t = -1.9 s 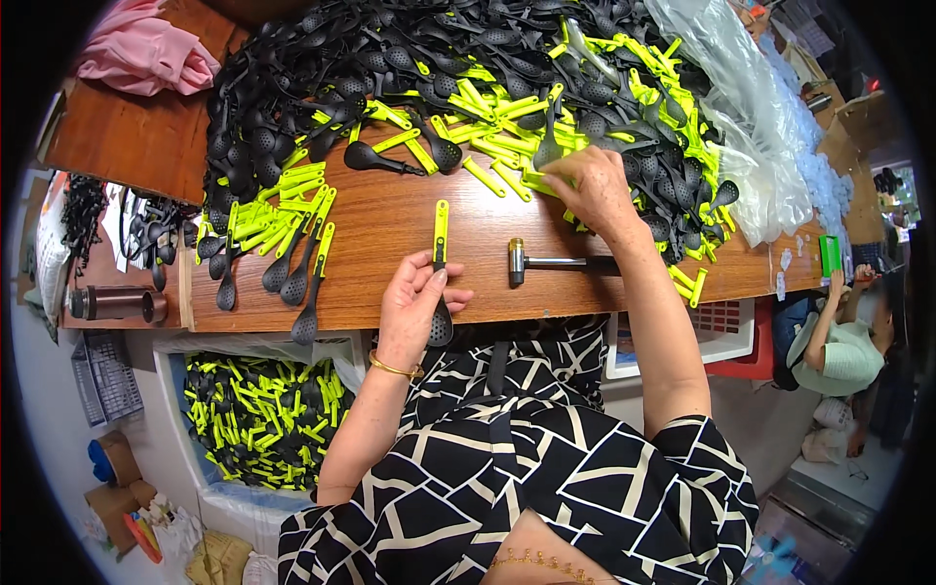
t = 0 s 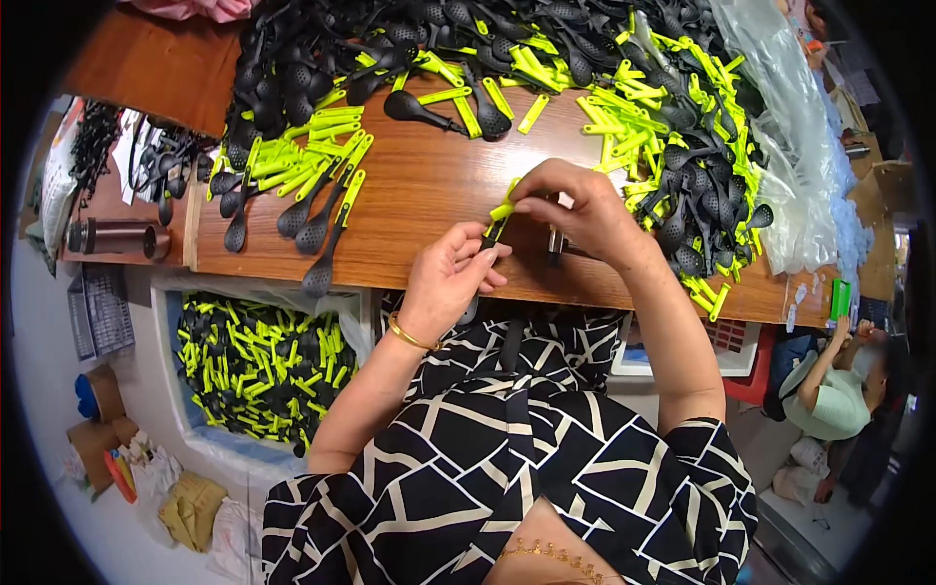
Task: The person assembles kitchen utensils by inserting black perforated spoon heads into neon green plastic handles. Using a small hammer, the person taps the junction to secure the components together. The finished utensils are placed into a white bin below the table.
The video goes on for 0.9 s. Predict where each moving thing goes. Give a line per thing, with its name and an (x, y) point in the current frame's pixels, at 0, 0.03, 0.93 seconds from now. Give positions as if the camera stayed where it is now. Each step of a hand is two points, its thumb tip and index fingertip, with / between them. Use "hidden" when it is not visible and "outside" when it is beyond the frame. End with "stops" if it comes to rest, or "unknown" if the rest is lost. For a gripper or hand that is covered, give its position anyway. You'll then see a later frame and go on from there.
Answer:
black perforated spoon with green handle: (488, 241) (487, 241) (484, 280)
neon green handle piece: (503, 211) (506, 211) (514, 252)
left hand: (493, 249)/(493, 228) (492, 249)/(492, 229) (492, 286)/(492, 274)
right hand: (521, 209)/(520, 197) (524, 208)/(523, 196) (506, 264)/(514, 248)

